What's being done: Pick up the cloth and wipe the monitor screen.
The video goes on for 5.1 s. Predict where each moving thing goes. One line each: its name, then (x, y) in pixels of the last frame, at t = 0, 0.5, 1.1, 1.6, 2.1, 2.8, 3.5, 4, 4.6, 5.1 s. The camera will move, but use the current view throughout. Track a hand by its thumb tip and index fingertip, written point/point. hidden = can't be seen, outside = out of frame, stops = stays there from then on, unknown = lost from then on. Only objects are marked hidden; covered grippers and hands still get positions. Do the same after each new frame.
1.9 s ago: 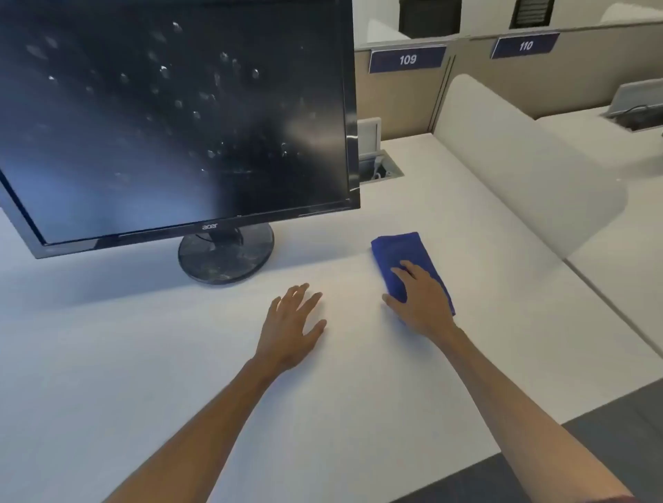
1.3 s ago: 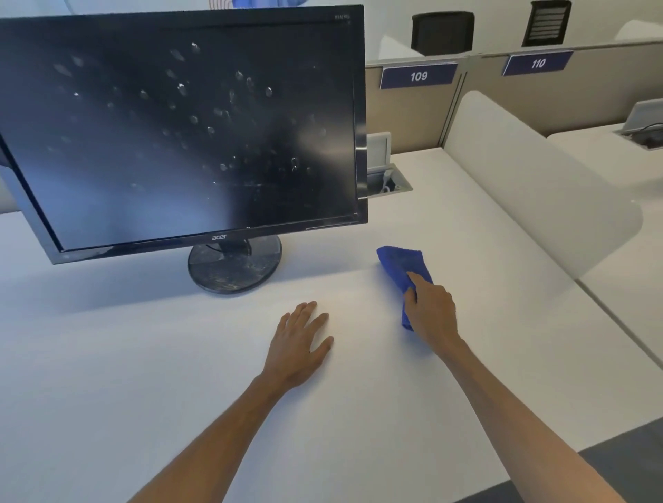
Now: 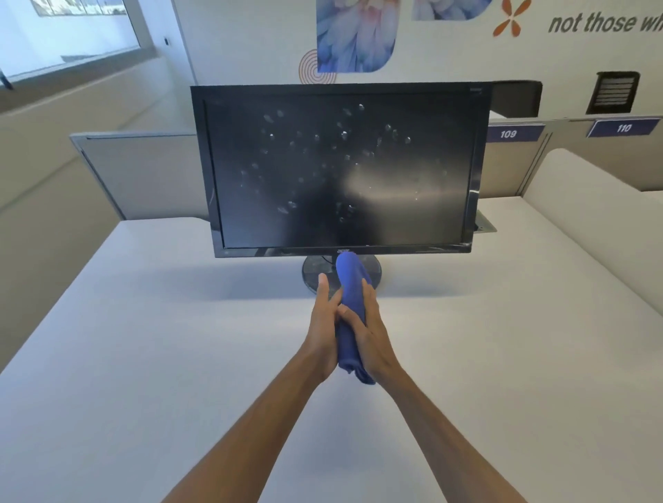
blue microfiber cloth: (352, 316) (326, 269) (296, 139) (238, 115) (226, 126) (256, 215) (242, 138) (268, 225) (285, 165) (308, 188)
left hand: (325, 276)/(357, 286) (287, 270)/(297, 273) (251, 321)/(240, 307) (232, 252)/(217, 234) (215, 186)/(198, 152) (204, 209)/(202, 178) (207, 218)/(203, 180) (215, 205)/(205, 170) (230, 183)/(214, 147) (232, 183)/(214, 147)
right hand: (338, 301)/(355, 278) (334, 254)/(324, 258) (301, 133)/(303, 118) (238, 126)/(231, 95) (221, 146)/(208, 98) (253, 237)/(234, 207) (237, 159)/(220, 117) (269, 238)/(245, 210) (289, 188)/(271, 150) (309, 203)/(291, 170)

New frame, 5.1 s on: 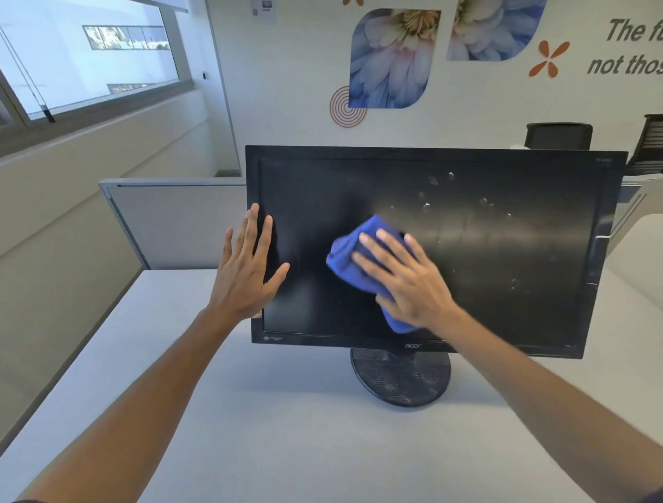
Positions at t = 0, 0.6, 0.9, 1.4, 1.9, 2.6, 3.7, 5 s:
blue microfiber cloth: (379, 272) (408, 282) (414, 315) (449, 218) (453, 317) (405, 266) (403, 295) (311, 272)
left hand: (286, 262)/(268, 218) (290, 263)/(268, 219) (289, 264)/(268, 219) (290, 262)/(269, 218) (292, 265)/(267, 218) (290, 269)/(268, 222) (283, 297)/(264, 252) (256, 313)/(250, 259)
right hand: (379, 290)/(360, 250) (409, 304)/(387, 264) (414, 330)/(390, 294) (446, 241)/(430, 195) (451, 334)/(431, 295) (401, 286)/(380, 248) (397, 306)/(378, 268) (301, 293)/(285, 256)

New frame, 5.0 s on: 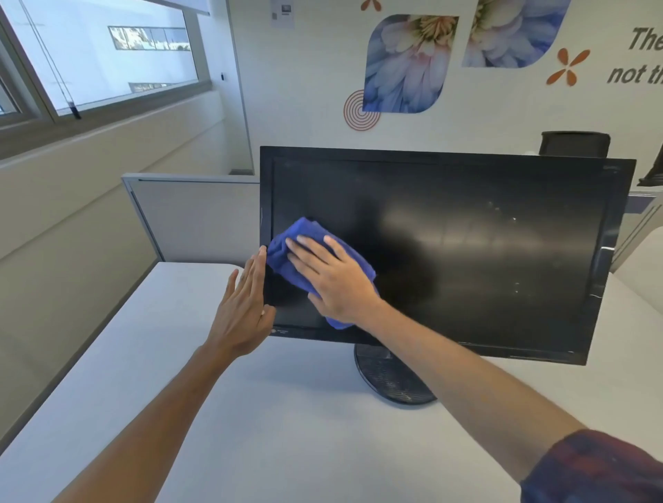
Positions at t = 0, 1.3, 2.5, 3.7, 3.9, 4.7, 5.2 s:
blue microfiber cloth: (319, 269) (424, 230) (468, 280) (512, 332) (517, 290) (550, 332) (590, 223)
left hand: (265, 305)/(261, 253) (354, 194)/(350, 150) (356, 205)/(355, 149) (416, 210)/(422, 153) (418, 217)/(423, 153) (416, 226)/(424, 156) (417, 220)/(426, 152)
right hand: (309, 288)/(294, 251) (417, 251)/(417, 204) (460, 293)/(466, 252) (504, 344)/(502, 302) (510, 295)/(514, 252) (532, 341)/(548, 296) (560, 227)/(603, 178)

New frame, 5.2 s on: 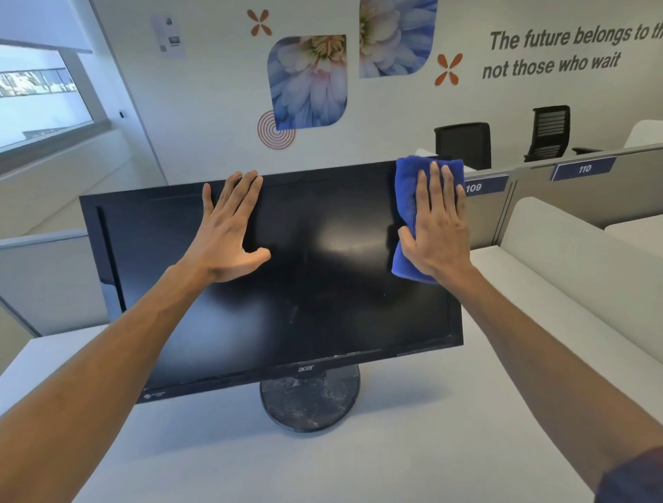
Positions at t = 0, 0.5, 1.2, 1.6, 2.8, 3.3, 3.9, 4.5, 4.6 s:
blue microfiber cloth: (428, 218) (439, 302) (420, 319) (341, 336) (370, 336) (364, 341) (308, 336) stops
left hand: (266, 248)/(260, 178) (264, 250)/(260, 180) (164, 319)/(115, 277) (164, 347)/(120, 296) (151, 358)/(124, 297) (154, 364)/(125, 299) stops
right hand: (406, 227)/(428, 176) (429, 314)/(434, 273) (397, 326)/(418, 283) (322, 353)/(329, 302) (355, 353)/(364, 304) (344, 359)/(344, 313) (295, 352)/(294, 305) (294, 348)/(291, 305) (292, 352)/(288, 308)

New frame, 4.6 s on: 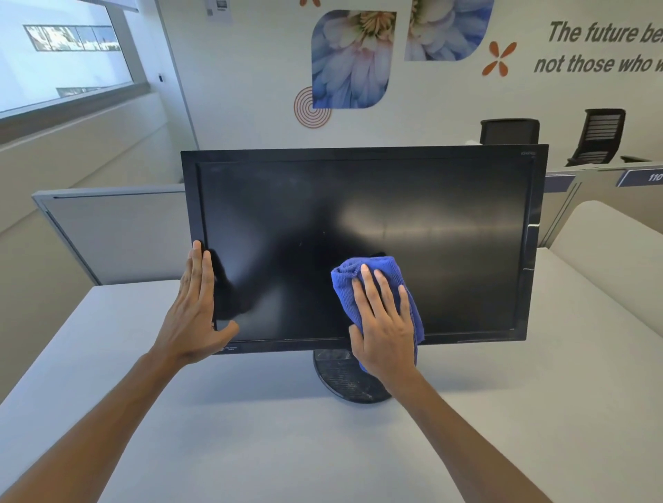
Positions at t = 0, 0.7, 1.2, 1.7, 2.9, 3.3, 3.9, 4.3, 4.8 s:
blue microfiber cloth: (377, 310) (350, 294) (338, 289) (340, 238) (506, 229) (508, 284) (500, 354) (483, 366) (409, 366)
left hand: (237, 320)/(212, 251) (237, 322)/(212, 252) (236, 326)/(210, 256) (239, 323)/(213, 255) (239, 316)/(213, 254) (241, 322)/(215, 259) (240, 323)/(212, 260) (238, 332)/(206, 268) (236, 337)/(209, 269)
right hand: (362, 322)/(360, 280) (335, 304)/(334, 260) (322, 303)/(315, 259) (327, 244)/(332, 198) (484, 227)/(509, 192) (487, 293)/(505, 251) (488, 360)/(497, 325) (460, 361)/(471, 337) (391, 358)/(391, 341)

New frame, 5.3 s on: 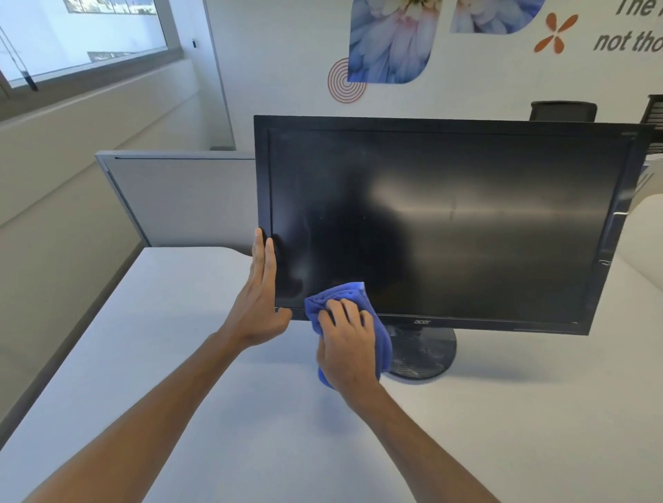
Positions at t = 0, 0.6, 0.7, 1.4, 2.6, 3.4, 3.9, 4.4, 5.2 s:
blue microfiber cloth: (349, 332) (315, 320) (317, 324) (368, 330) (546, 240) (441, 152) (324, 144) (344, 149) (530, 160)
left hand: (287, 306)/(272, 236) (266, 286)/(263, 234) (266, 283)/(264, 234) (280, 310)/(267, 257) (285, 284)/(269, 232) (280, 268)/(270, 221) (270, 212)/(254, 158) (290, 193)/(269, 139) (370, 177)/(345, 124)
right hand: (320, 334)/(321, 319) (291, 349)/(282, 322) (297, 355)/(283, 322) (356, 358)/(345, 317) (561, 228)/(588, 191) (422, 127)/(416, 105) (297, 119)/(285, 103) (325, 121)/(311, 99) (522, 133)/(509, 110)

